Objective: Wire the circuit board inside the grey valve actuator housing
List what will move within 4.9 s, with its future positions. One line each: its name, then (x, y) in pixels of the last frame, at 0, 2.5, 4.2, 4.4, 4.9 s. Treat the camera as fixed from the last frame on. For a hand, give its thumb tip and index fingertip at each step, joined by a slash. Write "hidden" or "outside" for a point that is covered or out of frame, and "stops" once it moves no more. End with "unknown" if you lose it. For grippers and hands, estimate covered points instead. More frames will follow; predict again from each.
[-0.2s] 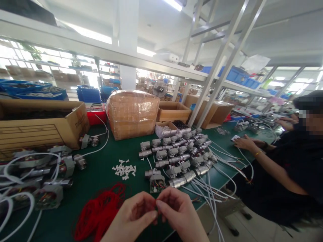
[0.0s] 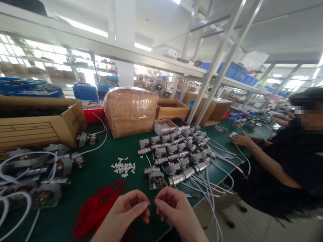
grey valve actuator with steel pipe and white cable: hidden hidden (52, 231) (48, 232) (39, 233)
thin red gasket ring: (152, 207) hidden (138, 213) (141, 210) (153, 201)
right hand: (152, 199)/(155, 204) (145, 207)/(140, 209) (148, 206)/(145, 211) (149, 207)/(145, 211) (162, 198)/(157, 202)

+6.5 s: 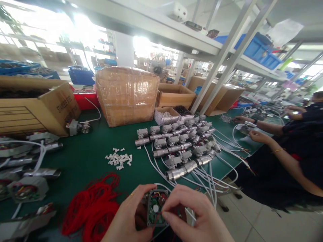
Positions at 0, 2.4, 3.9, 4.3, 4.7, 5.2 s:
grey valve actuator with steel pipe and white cable: (157, 207) hidden (155, 216) stops
thin red gasket ring: (166, 216) (153, 201) (150, 212) (152, 210) stops
right hand: (167, 213)/(165, 223) (155, 194)/(149, 196) (156, 195)/(152, 200) (153, 193)/(152, 197) (153, 198)/(151, 200) (151, 192)/(156, 197)

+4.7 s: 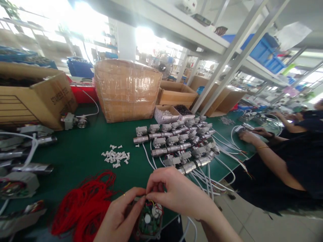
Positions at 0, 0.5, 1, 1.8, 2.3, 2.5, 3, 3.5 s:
grey valve actuator with steel pipe and white cable: (150, 218) (151, 217) (150, 218) (150, 217) (151, 214) (151, 214) (156, 204) (153, 203)
thin red gasket ring: (148, 212) (149, 214) (149, 215) (150, 216) (151, 214) (151, 214) (156, 204) (153, 203)
left hand: (146, 197)/(151, 198) (145, 197)/(151, 199) (145, 196)/(151, 199) (146, 196)/(151, 199) (149, 196)/(151, 197) (148, 197)/(151, 196) (149, 212)/(151, 184) (151, 217)/(150, 185)
right hand: (150, 199)/(148, 202) (148, 193)/(153, 199) (156, 199)/(154, 202) (158, 198)/(160, 200) (162, 222)/(160, 203) (156, 230)/(159, 207) (160, 221)/(162, 198) (154, 222)/(158, 199)

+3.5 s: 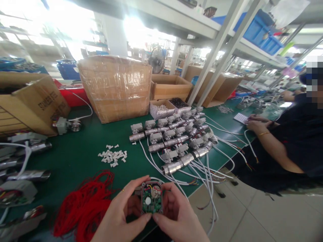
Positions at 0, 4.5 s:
grey valve actuator with steel pipe and white cable: (18, 227) (145, 220)
left hand: (150, 212)/(148, 181) (143, 221)/(141, 193)
right hand: (152, 216)/(156, 194) (152, 234)/(157, 197)

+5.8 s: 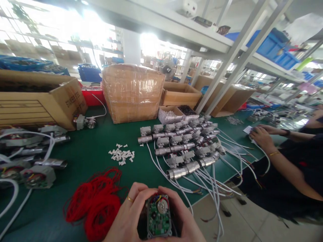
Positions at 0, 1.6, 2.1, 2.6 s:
grey valve actuator with steel pipe and white cable: (159, 216) (170, 208) (160, 194) (160, 205)
left hand: (163, 241)/(157, 196) (170, 195)/(169, 209) unknown
right hand: outside/(157, 192) (154, 225)/(154, 190) (149, 210)/(151, 186) (152, 240)/(156, 190)

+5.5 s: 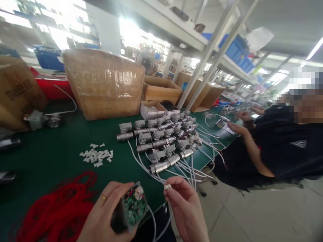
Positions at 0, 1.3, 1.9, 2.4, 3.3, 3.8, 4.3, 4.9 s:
grey valve actuator with steel pipe and white cable: (133, 208) (146, 213) (147, 211) (147, 210) (146, 207) (146, 207) (133, 228) (145, 229)
small white plastic pin: (167, 186) (150, 209) (151, 207) (150, 206) (150, 202) (150, 201) (131, 235) hidden
left hand: (128, 209)/(131, 189) (138, 212)/(144, 187) (137, 212)/(145, 186) (136, 211)/(146, 187) (137, 208)/(146, 184) (137, 210)/(145, 185) (128, 238)/(140, 205) (147, 230)/(149, 222)
right hand: (166, 187)/(168, 183) (152, 210)/(155, 212) (152, 209)/(153, 212) (152, 210)/(152, 214) (151, 208)/(148, 212) (150, 208)/(149, 212) (154, 189)/(150, 189) (106, 195)/(97, 197)

